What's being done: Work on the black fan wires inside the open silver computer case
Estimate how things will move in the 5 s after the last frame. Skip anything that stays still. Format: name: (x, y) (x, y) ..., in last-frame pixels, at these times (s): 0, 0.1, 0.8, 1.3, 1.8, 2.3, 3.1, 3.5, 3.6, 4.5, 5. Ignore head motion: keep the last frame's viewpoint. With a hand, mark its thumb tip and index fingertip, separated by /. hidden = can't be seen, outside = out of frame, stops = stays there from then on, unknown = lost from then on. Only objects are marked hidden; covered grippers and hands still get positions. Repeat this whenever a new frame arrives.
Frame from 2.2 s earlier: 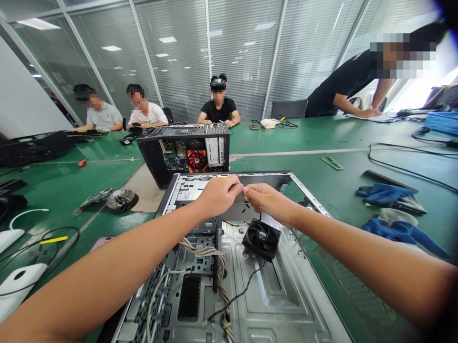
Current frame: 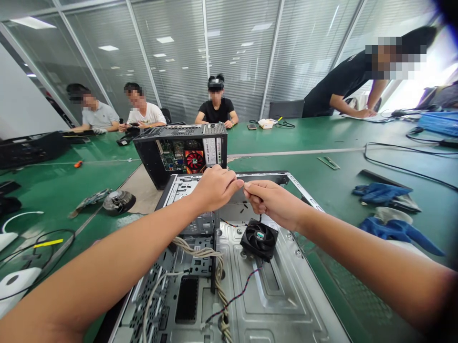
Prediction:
thin black fan wire: (243, 188) (244, 188) (244, 190) (243, 192) (240, 193) (244, 195) (240, 197) (240, 195) (240, 195) (240, 197) (244, 197)
left hand: (243, 182)/(232, 186) (243, 182)/(232, 186) (243, 187)/(233, 185) (243, 190)/(232, 188) (240, 189)/(230, 188) (244, 192)/(242, 191) (240, 191)/(236, 200) (240, 189)/(237, 197) (240, 189)/(236, 198) (241, 189)/(231, 201) (243, 193)/(239, 196)
right hand: (243, 189)/(250, 199) (243, 189)/(249, 199) (244, 190)/(250, 196) (244, 188)/(247, 195) (241, 190)/(243, 197) (241, 196)/(247, 208) (242, 200)/(248, 210) (241, 195)/(241, 207) (241, 197)/(243, 209) (239, 200)/(246, 212) (241, 194)/(248, 207)

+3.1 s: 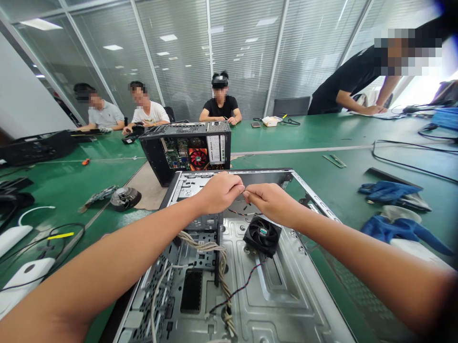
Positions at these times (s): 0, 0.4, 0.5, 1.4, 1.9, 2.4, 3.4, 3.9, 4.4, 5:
right hand: (245, 196)/(252, 206) (245, 191)/(245, 202) (244, 193)/(247, 204) (243, 195)/(250, 207) (245, 190)/(252, 202) (243, 192)/(250, 202) (244, 186)/(255, 199) (244, 189)/(248, 199) stops

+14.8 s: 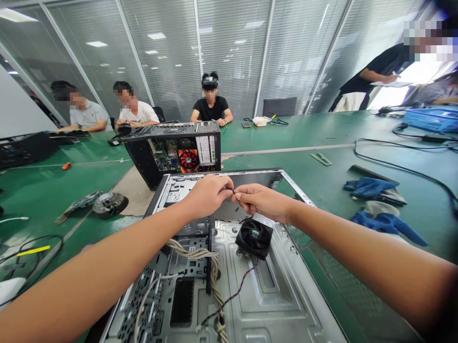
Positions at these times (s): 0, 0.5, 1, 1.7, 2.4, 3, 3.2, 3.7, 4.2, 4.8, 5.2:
left hand: (230, 191)/(230, 193) (231, 193)/(230, 198) (231, 193)/(231, 195) (231, 195)/(228, 200) (231, 191)/(227, 199) (232, 190)/(226, 199) (230, 189)/(224, 201) (230, 190)/(224, 201) (231, 191)/(226, 199) (232, 192)/(230, 194) (232, 193)/(235, 191)

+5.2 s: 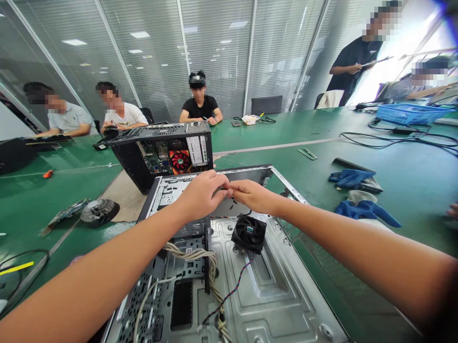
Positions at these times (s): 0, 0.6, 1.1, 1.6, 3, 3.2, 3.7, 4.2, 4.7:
left hand: (225, 192)/(228, 190) (224, 190)/(221, 193) (224, 193)/(221, 195) (226, 193)/(222, 197) (223, 186)/(220, 194) (223, 186)/(218, 198) (227, 190)/(224, 187) (226, 188)/(222, 191) (224, 187)/(221, 195)

